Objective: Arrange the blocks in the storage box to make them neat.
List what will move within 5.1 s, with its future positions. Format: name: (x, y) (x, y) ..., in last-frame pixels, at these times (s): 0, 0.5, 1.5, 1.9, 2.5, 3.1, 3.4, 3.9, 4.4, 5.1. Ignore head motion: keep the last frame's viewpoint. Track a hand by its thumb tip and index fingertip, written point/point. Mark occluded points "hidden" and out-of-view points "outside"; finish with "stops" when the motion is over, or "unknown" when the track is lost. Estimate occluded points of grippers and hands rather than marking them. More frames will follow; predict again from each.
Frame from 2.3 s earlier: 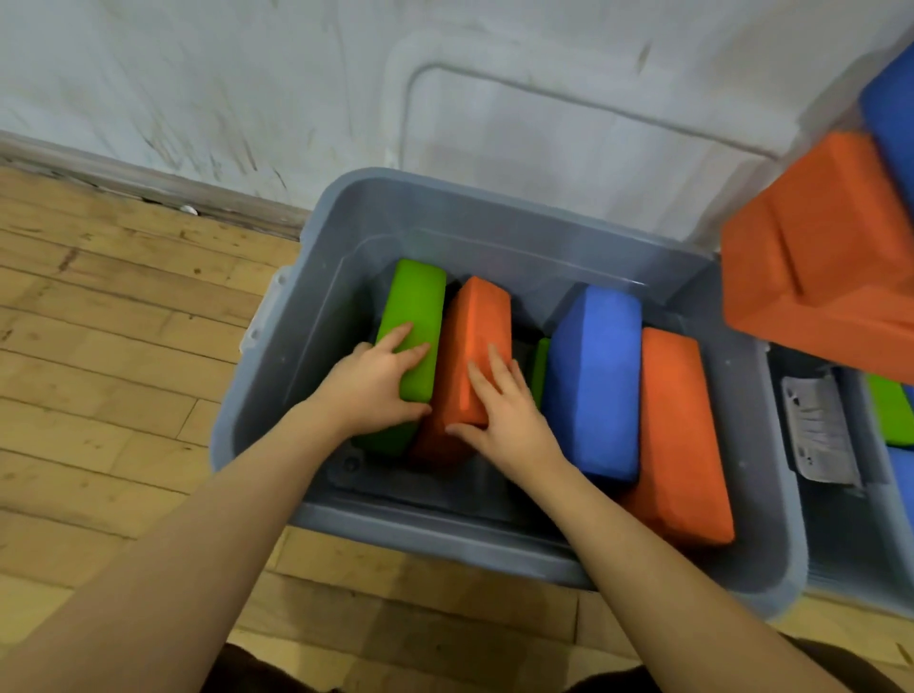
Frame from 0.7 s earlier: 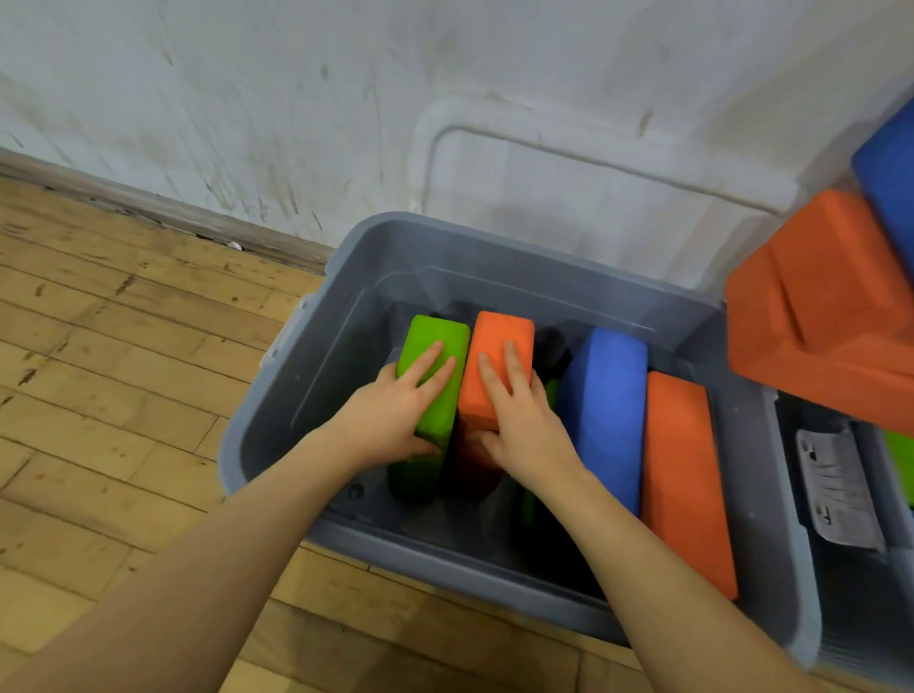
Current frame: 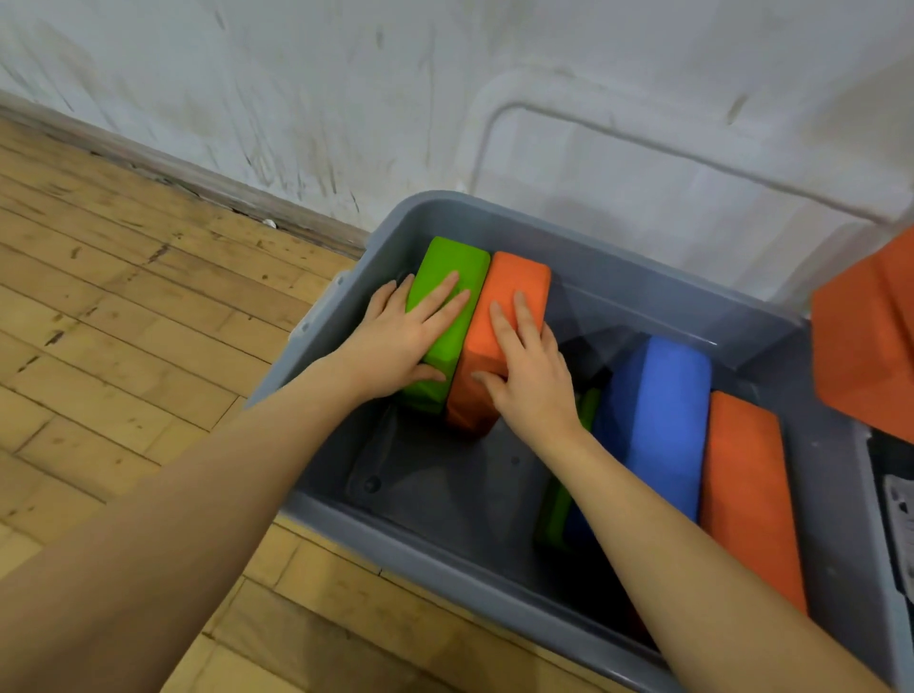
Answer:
blue foam block: (657, 426) (657, 426) (657, 426) (657, 426) (667, 445) (687, 442) (620, 414) (577, 450) (587, 401) (563, 308)
orange foam block: (750, 493) (750, 493) (750, 493) (750, 493) (753, 525) (779, 497) (699, 469) (661, 490) (666, 437) (660, 358)
left hand: (448, 374)/(468, 284) (420, 368)/(450, 292) (406, 376)/(441, 294) (432, 371)/(461, 284) (657, 521)/(682, 422) (688, 480)/(664, 427) (627, 431)/(613, 384) (578, 421)/(570, 398) (581, 401)/(572, 355) (624, 418)/(640, 332)
right hand: (476, 372)/(495, 300) (464, 364)/(484, 297) (463, 378)/(477, 311) (471, 394)/(484, 309) (719, 506)/(740, 468) (720, 510)/(746, 463) (657, 465)/(678, 415) (623, 514)/(644, 427) (677, 366)/(710, 346) (647, 422)/(685, 345)

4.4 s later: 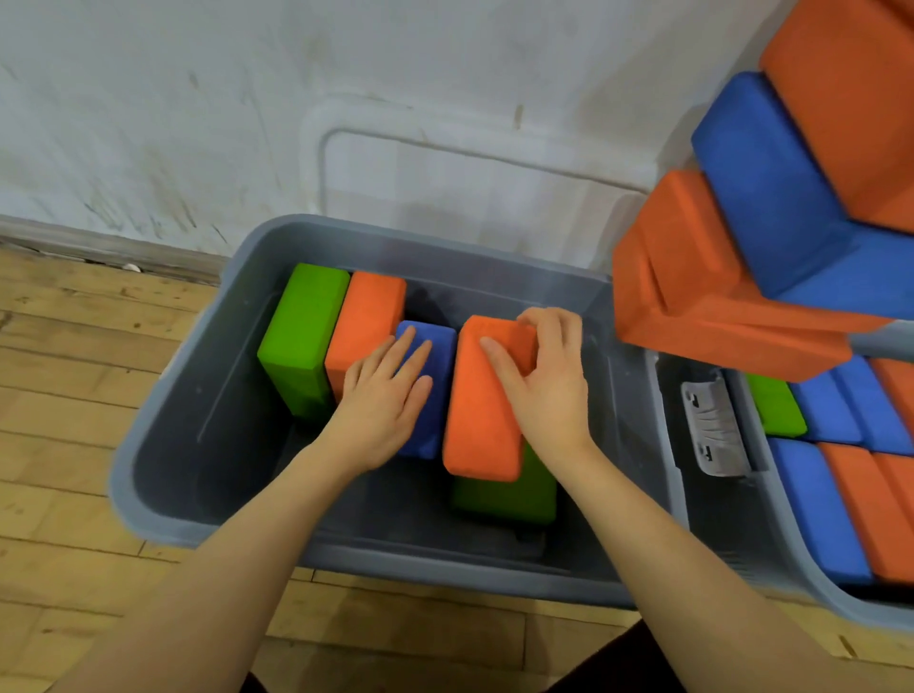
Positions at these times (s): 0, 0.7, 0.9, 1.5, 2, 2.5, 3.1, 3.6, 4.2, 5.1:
blue foam block: (424, 383) (358, 320) (358, 320) (358, 320) (358, 320) (358, 320) (358, 320) (358, 320) (358, 320) (422, 315)
orange foam block: (488, 397) (485, 334) (485, 336) (476, 297) (78, 313) (50, 346) (212, 411) (251, 409) (281, 416) (271, 433)
left hand: (431, 383)/(428, 345) (476, 388)/(472, 315) (471, 373)/(470, 313) (456, 337)/(444, 254) (66, 318)/(49, 188) (52, 315)/(42, 212) (202, 407)/(196, 353) (292, 367)/(248, 292) (308, 390)/(286, 327) (305, 378)/(288, 336)
right hand: (490, 339)/(515, 318) (488, 387)/(504, 320) (492, 366)/(504, 317) (482, 322)/(498, 244) (109, 291)/(145, 194) (87, 300)/(141, 216) (255, 375)/(247, 337) (321, 339)/(313, 311) (329, 334)/(316, 309) (370, 340)/(370, 316)

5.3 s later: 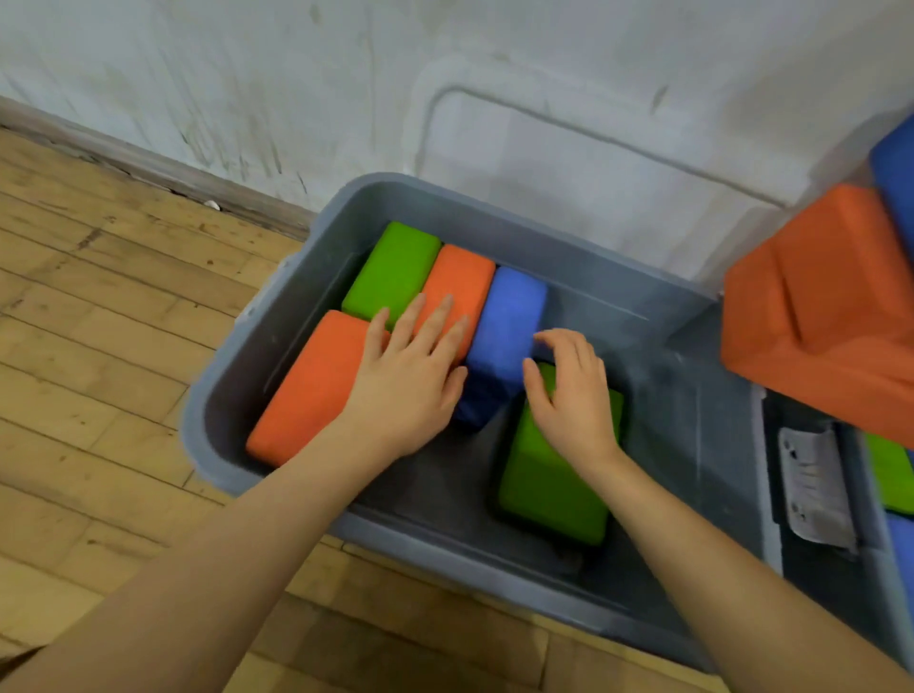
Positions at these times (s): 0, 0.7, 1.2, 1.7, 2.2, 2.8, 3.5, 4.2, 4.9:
blue foam block: (504, 332) (504, 332) (504, 332) (504, 332) (504, 332) (509, 324) (512, 327) (507, 327) (516, 312)
orange foam block: (314, 389) (314, 389) (314, 389) (314, 389) (314, 389) (314, 389) (314, 389) (314, 389) (348, 397)
green foam block: (558, 460) (568, 435) (586, 424) (588, 415) (581, 420) (567, 384) (572, 367) (560, 356) (568, 363)
left hand: (458, 369)/(454, 323) (508, 383)/(519, 343) (526, 396)/(519, 353) (546, 397)/(543, 371) (520, 371)/(514, 344) (483, 411)/(505, 336) (480, 423)/(510, 332) (475, 411)/(506, 322) (399, 396)/(380, 296)
right hand: (530, 359)/(534, 338) (506, 501)/(520, 423) (567, 408)/(570, 379) (556, 468)/(585, 380) (553, 432)/(574, 371) (527, 398)/(565, 334) (544, 397)/(568, 320) (527, 409)/(542, 337) (400, 311)/(389, 274)

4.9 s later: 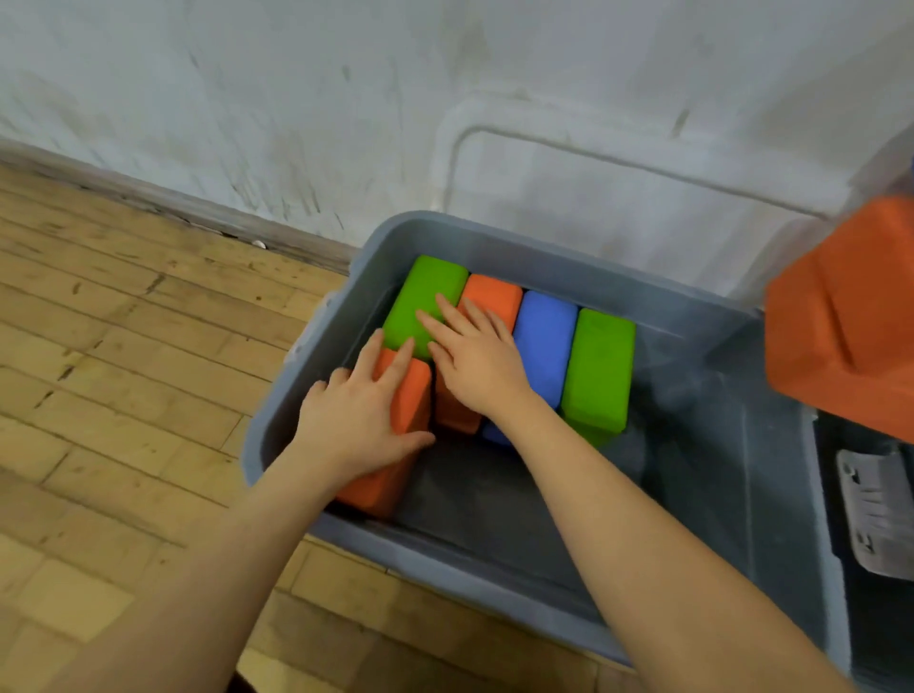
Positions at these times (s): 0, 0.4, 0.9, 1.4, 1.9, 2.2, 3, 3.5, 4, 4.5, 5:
orange foam block: (386, 429) (384, 410) (386, 410) (378, 422) (373, 417) (377, 429) (382, 415) stops
left hand: (433, 426)/(412, 331) (425, 389)/(416, 306) (423, 391)/(409, 321) (433, 322)/(428, 286) (415, 328)/(413, 290) (418, 342)/(411, 327) outside outside unknown
right hand: (431, 343)/(420, 307) (440, 335)/(426, 301) (436, 338)/(423, 306) (438, 327)/(431, 303) (432, 340)/(432, 309) (463, 335)/(452, 305) unknown

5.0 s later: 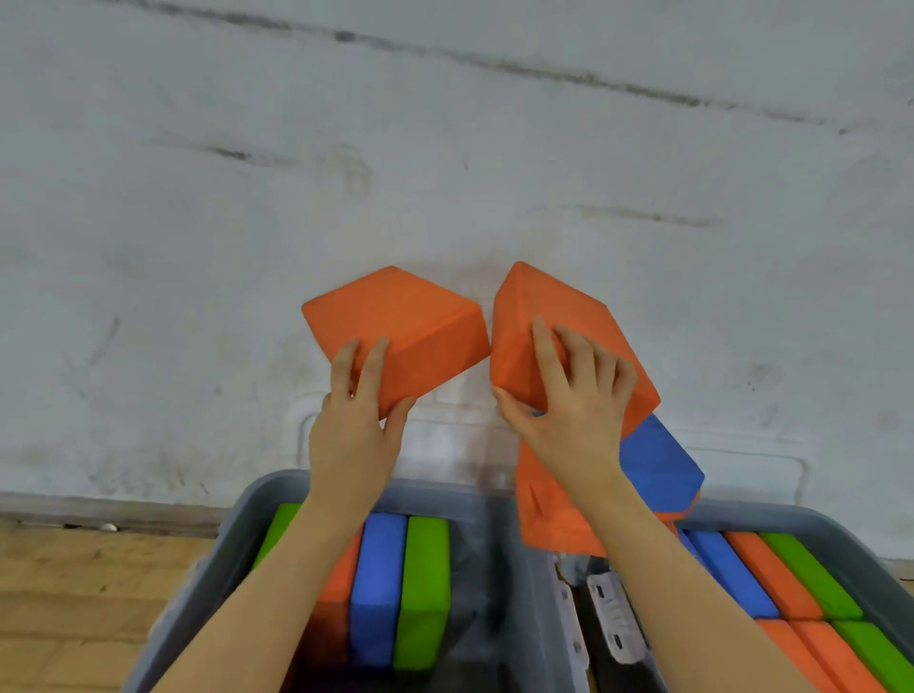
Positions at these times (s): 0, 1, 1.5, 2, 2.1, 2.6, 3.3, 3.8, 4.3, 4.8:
orange foam block: (396, 336) (281, 457) (272, 471) (283, 609) (277, 622) (278, 630) (306, 683) (297, 680) (298, 680) (299, 651)
orange foam block: (568, 350) (366, 510) (376, 511) (385, 617) (377, 625) (364, 642) (368, 682) (357, 683) (356, 683) outside
left hand: (412, 399)/(386, 339) (304, 507)/(270, 459) (313, 466)/(284, 421) (329, 558)/(303, 531) (323, 578)/(297, 551) (320, 616)/(305, 564) (327, 610)/(322, 567) (318, 614)/(315, 584) (324, 607)/(323, 576) (339, 565)/(332, 536)
right hand: (504, 373)/(543, 320) (337, 491)/(354, 441) (358, 490)/(362, 443) (352, 564)/(378, 509) (349, 583)/(376, 523) (344, 619)/(377, 564) (363, 619)/(375, 577) (350, 616)/(362, 582) (353, 613)/(364, 580) (399, 582)/(402, 555)

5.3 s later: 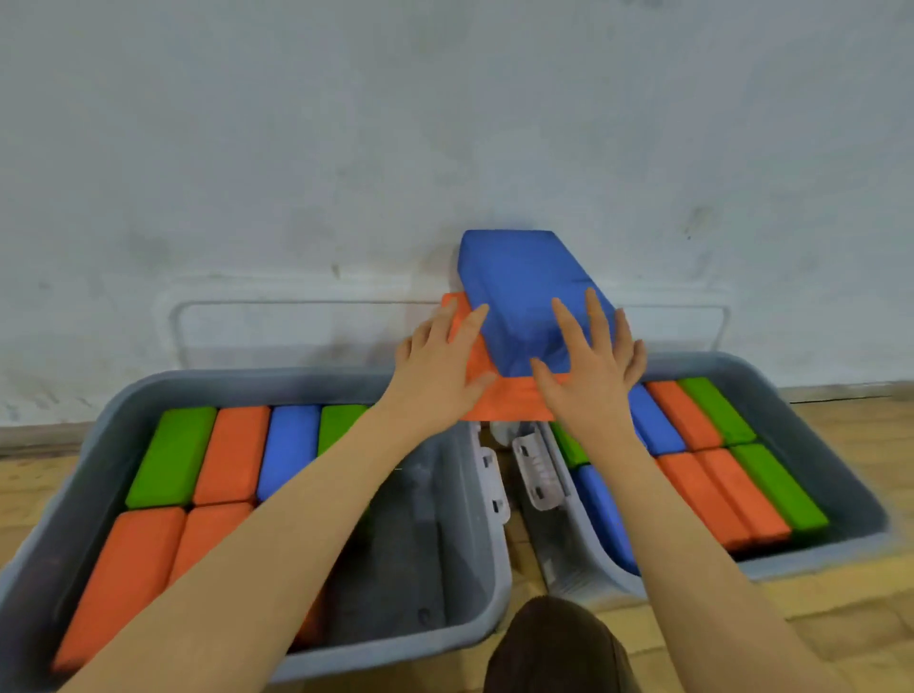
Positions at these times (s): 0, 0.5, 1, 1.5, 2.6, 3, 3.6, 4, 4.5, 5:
blue foam block: (531, 297) (536, 296) (432, 269) (339, 316) (137, 378) (142, 406) (281, 388) (340, 512) (348, 550) (351, 552)
orange foam block: (493, 383) (493, 383) (555, 331) (532, 334) (253, 413) (258, 418) (386, 393) (431, 496) (414, 517) (413, 532)
left hand: (491, 367)/(481, 296) (521, 362)/(522, 300) (432, 345)/(426, 272) (360, 375)/(342, 308) (128, 422)/(62, 368) (140, 436)/(102, 352) (281, 372)/(245, 309) (359, 497)/(321, 442) (361, 585)/(344, 542) (362, 544)/(359, 495)
right hand: (535, 359)/(556, 303) (547, 366)/(570, 308) (484, 330)/(544, 266) (477, 390)/(487, 331) (196, 413)/(232, 346) (170, 447)/(210, 368) (303, 418)/(332, 339) (385, 525)/(409, 453) (392, 599)/(402, 532) (383, 552)/(392, 504)

